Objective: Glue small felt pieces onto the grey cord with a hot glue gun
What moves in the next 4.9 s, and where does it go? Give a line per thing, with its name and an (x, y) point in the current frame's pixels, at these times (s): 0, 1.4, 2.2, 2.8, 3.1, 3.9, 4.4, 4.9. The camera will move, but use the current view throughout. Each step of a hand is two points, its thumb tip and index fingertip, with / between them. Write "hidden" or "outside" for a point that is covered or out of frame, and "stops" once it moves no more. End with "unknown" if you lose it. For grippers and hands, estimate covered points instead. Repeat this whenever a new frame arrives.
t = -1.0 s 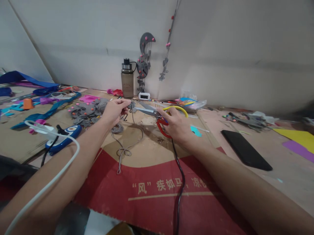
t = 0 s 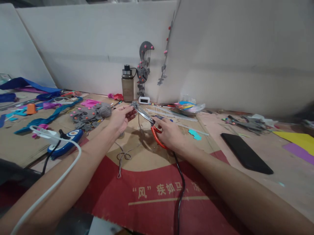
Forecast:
scissors with red and yellow handles: (153, 123) (154, 122) (161, 116) (159, 119) (144, 129) (154, 123) (169, 118) (166, 124)
small grey and teal felt piece on grey cord: (135, 106) (135, 107) (141, 109) (145, 115) (132, 114) (141, 118) (143, 124) (141, 115)
left hand: (134, 107)/(133, 107) (136, 108)/(131, 104) (141, 110)/(138, 109) (146, 115)/(142, 114) (134, 110)/(130, 110) (143, 117)/(140, 117) (145, 123)/(143, 122) (142, 114)/(139, 115)
right hand: (157, 129)/(152, 116) (158, 127)/(155, 117) (154, 119)/(156, 111) (150, 124)/(155, 114) (140, 138)/(139, 125) (149, 130)/(143, 117) (164, 122)/(163, 109) (165, 127)/(164, 116)

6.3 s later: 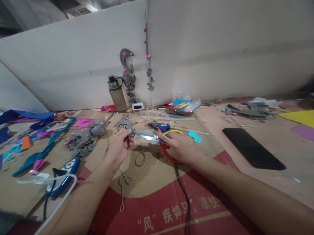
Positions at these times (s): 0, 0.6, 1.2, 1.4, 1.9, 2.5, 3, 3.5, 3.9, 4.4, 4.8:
small grey and teal felt piece on grey cord: (132, 133) (133, 133) (132, 134) (133, 135) (135, 133) (138, 138) (139, 137) (135, 133) (136, 135) stops
left hand: (133, 131)/(130, 133) (132, 130)/(131, 133) (133, 131)/(132, 133) (132, 131)/(132, 133) (137, 132)/(132, 131) (141, 136)/(140, 132) (141, 136)/(139, 134) (140, 134)/(138, 131) (144, 138)/(142, 133) (146, 139)/(143, 135) (145, 140)/(142, 136)
right hand: (165, 142)/(158, 134) (165, 144)/(158, 135) (166, 144)/(158, 136) (166, 144)/(159, 136) (163, 144)/(158, 132) (164, 145)/(158, 135) (165, 146)/(158, 136) (162, 144)/(159, 132) (161, 147)/(157, 134) stops

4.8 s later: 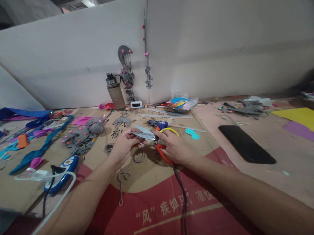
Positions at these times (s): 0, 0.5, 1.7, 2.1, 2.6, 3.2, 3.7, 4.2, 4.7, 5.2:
small grey and teal felt piece on grey cord: (133, 134) (134, 135) (136, 129) (133, 128) (131, 126) (127, 126) stops
left hand: (144, 136)/(140, 133) (144, 137)/(142, 134) (137, 130)/(133, 124) (134, 129)/(129, 124) (135, 131)/(130, 123) (130, 127)/(127, 128) (130, 128)/(126, 128) (130, 129)/(128, 128) stops

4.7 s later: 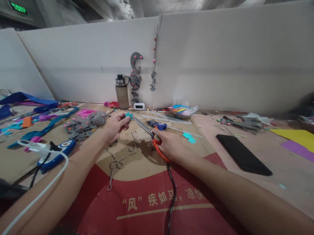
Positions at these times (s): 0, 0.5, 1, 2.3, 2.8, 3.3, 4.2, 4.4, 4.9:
left hand: (133, 117)/(129, 119) (132, 117)/(129, 120) (132, 118)/(129, 120) (131, 118)/(129, 119) (131, 119)/(130, 120) (129, 116)/(128, 113) (131, 119)/(129, 112) (132, 119)/(129, 109) (133, 121)/(132, 116)

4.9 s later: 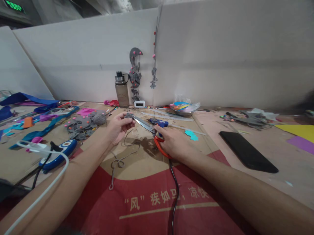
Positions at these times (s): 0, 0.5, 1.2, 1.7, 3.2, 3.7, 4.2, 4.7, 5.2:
right hand: (157, 138)/(154, 127) (157, 138)/(154, 128) (158, 138)/(154, 128) (157, 138)/(153, 128) (158, 135)/(156, 126) (164, 135)/(156, 123) (161, 134)/(156, 123) (161, 135)/(156, 125) (159, 136)/(155, 125)

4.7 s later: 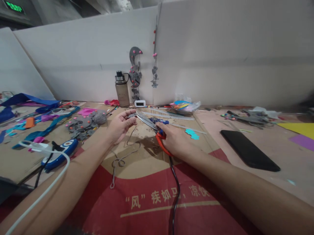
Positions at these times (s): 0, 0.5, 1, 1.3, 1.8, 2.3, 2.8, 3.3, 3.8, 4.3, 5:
left hand: (136, 118)/(135, 111) (133, 115)/(132, 115) (133, 117)/(133, 119) (133, 117)/(132, 120) (132, 117)/(132, 119) (132, 118)/(132, 119) (132, 118)/(133, 117) (133, 119)/(134, 109) (133, 119)/(131, 115) stops

